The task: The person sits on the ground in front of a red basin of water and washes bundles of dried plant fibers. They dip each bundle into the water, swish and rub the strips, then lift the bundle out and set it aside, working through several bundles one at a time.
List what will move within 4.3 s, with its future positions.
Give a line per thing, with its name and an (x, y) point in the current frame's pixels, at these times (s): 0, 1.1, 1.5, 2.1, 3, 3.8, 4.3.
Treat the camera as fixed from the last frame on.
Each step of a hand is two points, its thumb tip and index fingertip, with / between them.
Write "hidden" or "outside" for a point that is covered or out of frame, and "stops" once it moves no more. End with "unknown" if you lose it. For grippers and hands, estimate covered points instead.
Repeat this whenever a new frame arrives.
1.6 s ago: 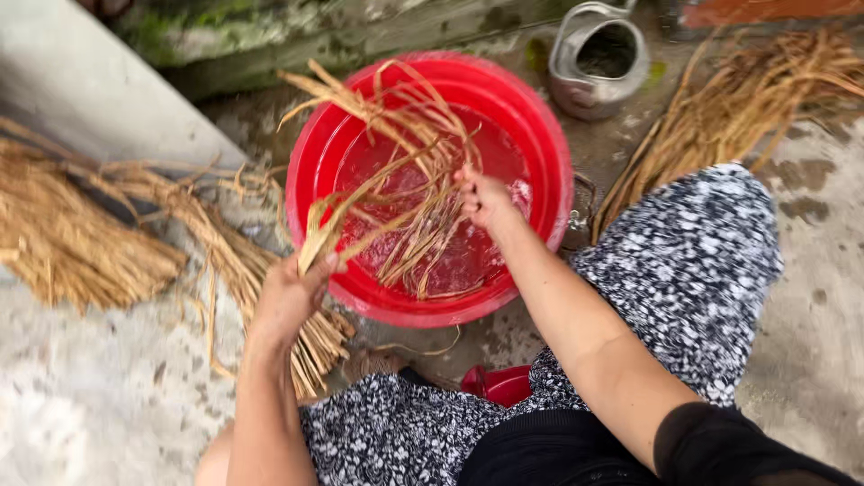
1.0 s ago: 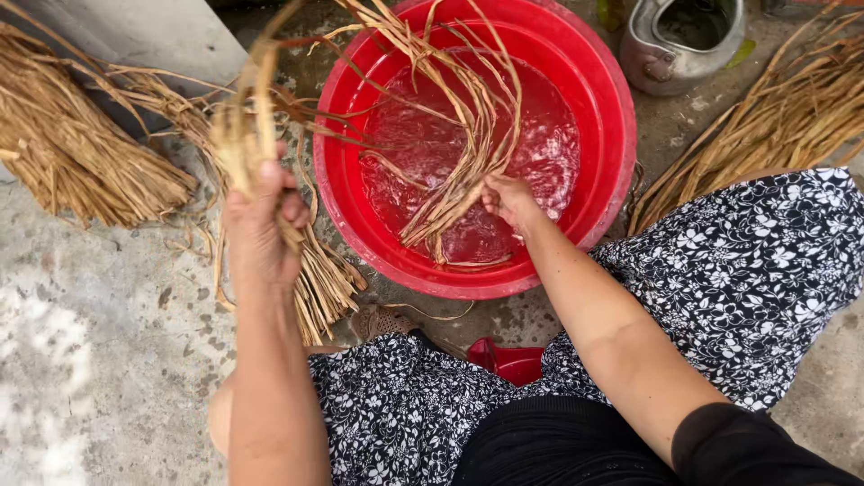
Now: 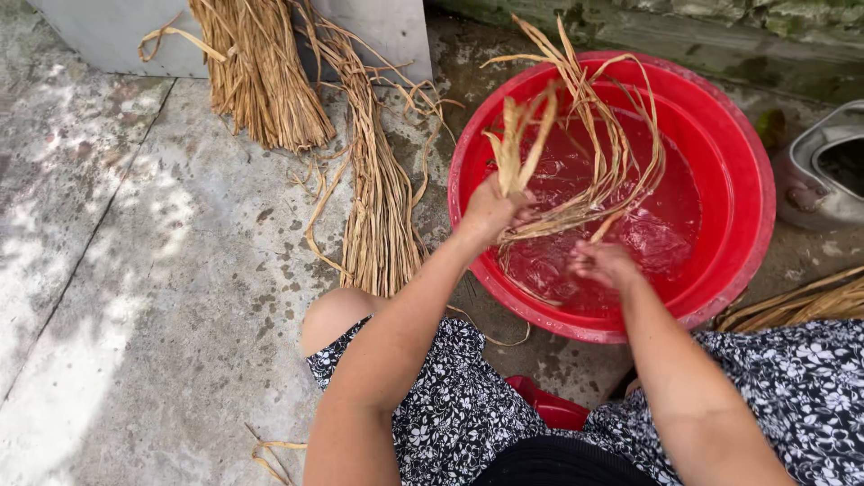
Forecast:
bundle of dried tan plant fibers: (520, 142) (552, 165) (419, 94) (476, 124) (556, 183) (455, 135) (533, 185)
left hand: (531, 196)/(523, 182) (545, 210)/(540, 208) (436, 135)/(445, 130) (491, 153)/(485, 154) (556, 228)/(553, 213) (460, 188)/(466, 178) (514, 231)/(514, 226)
right hand: (576, 237)/(572, 248) (646, 199)/(634, 203) (647, 213)/(637, 214) (581, 239)/(578, 244) (599, 188)/(594, 183) (695, 206)/(688, 199) (570, 200)/(538, 207)

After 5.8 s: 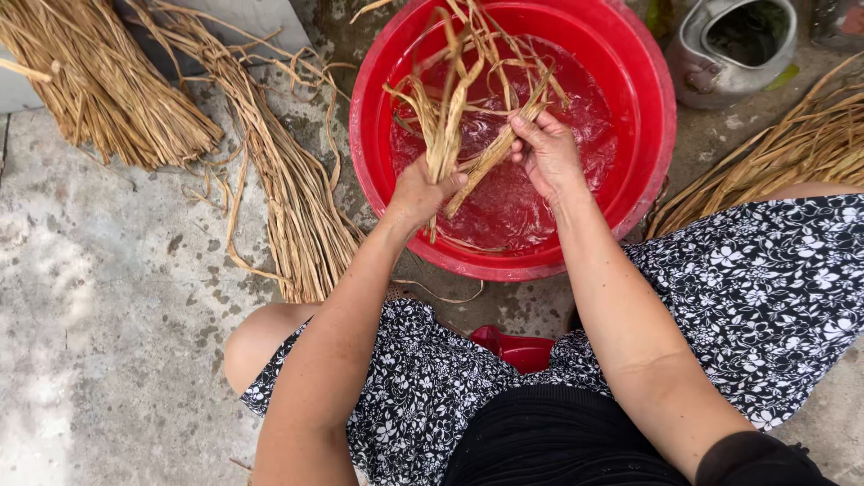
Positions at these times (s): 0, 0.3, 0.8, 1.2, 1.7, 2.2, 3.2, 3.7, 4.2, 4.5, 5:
bundle of dried tan plant fibers: (448, 128) (458, 128) (403, 136) (267, 100) (364, 91) (431, 107) (453, 127) (425, 110) (420, 121) (439, 126) (292, 47)
left hand: (462, 178)/(451, 166) (462, 179)/(458, 172) (403, 188)/(399, 181) (285, 133)/(283, 123) (385, 125)/(378, 135) (447, 162)/(442, 141) (440, 180)/(442, 167) (408, 161)/(409, 155) (415, 173)/(415, 172) (414, 187)/(409, 185) (265, 109)/(265, 88)
right hand: (518, 119)/(515, 117) (481, 147)/(477, 149) (564, 117)/(551, 127) (586, 132)/(565, 134) (518, 165)/(512, 170) (525, 108)/(512, 117) (479, 118)/(470, 131) (456, 121)/(445, 127) (446, 129)/(436, 135) (476, 132)/(459, 140) (582, 112)/(577, 111)

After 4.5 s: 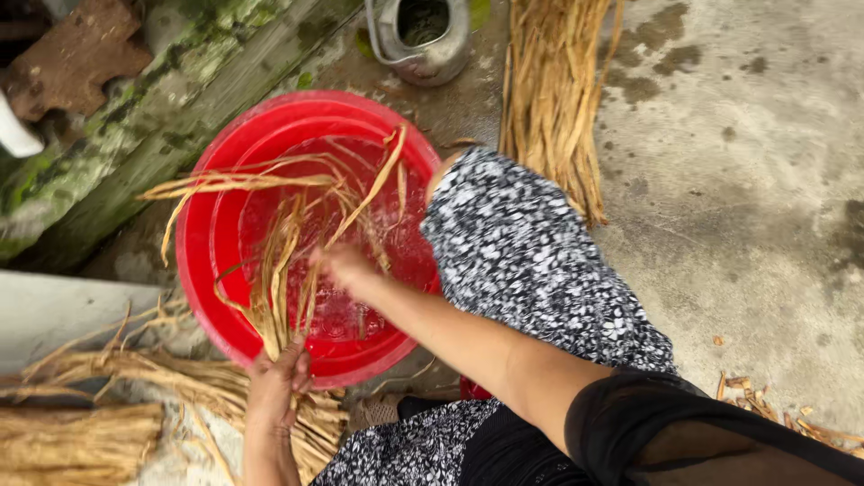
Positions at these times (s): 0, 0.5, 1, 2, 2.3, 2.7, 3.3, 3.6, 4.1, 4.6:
bundle of dried tan plant fibers: (277, 277) (78, 374) (165, 327) (291, 257) (289, 262) (322, 274) (117, 378) (134, 365) (157, 336) (279, 268)
left hand: (295, 339)/(292, 340) (94, 437)/(86, 417) (201, 349)/(215, 339) (339, 292)/(334, 286) (338, 293)/(327, 282) (337, 323)/(338, 333) (161, 374)/(164, 358) (180, 359)/(176, 348) (216, 337)/(214, 329) (327, 294)/(316, 282)
right hand: (312, 250)/(307, 264) (371, 163)/(368, 166) (386, 225)/(389, 234) (369, 230)/(377, 227) (321, 262)/(324, 269) (363, 222)/(359, 236) (396, 250)/(406, 241) (388, 218)/(400, 212) (408, 273)/(406, 273) (316, 238)/(305, 239)

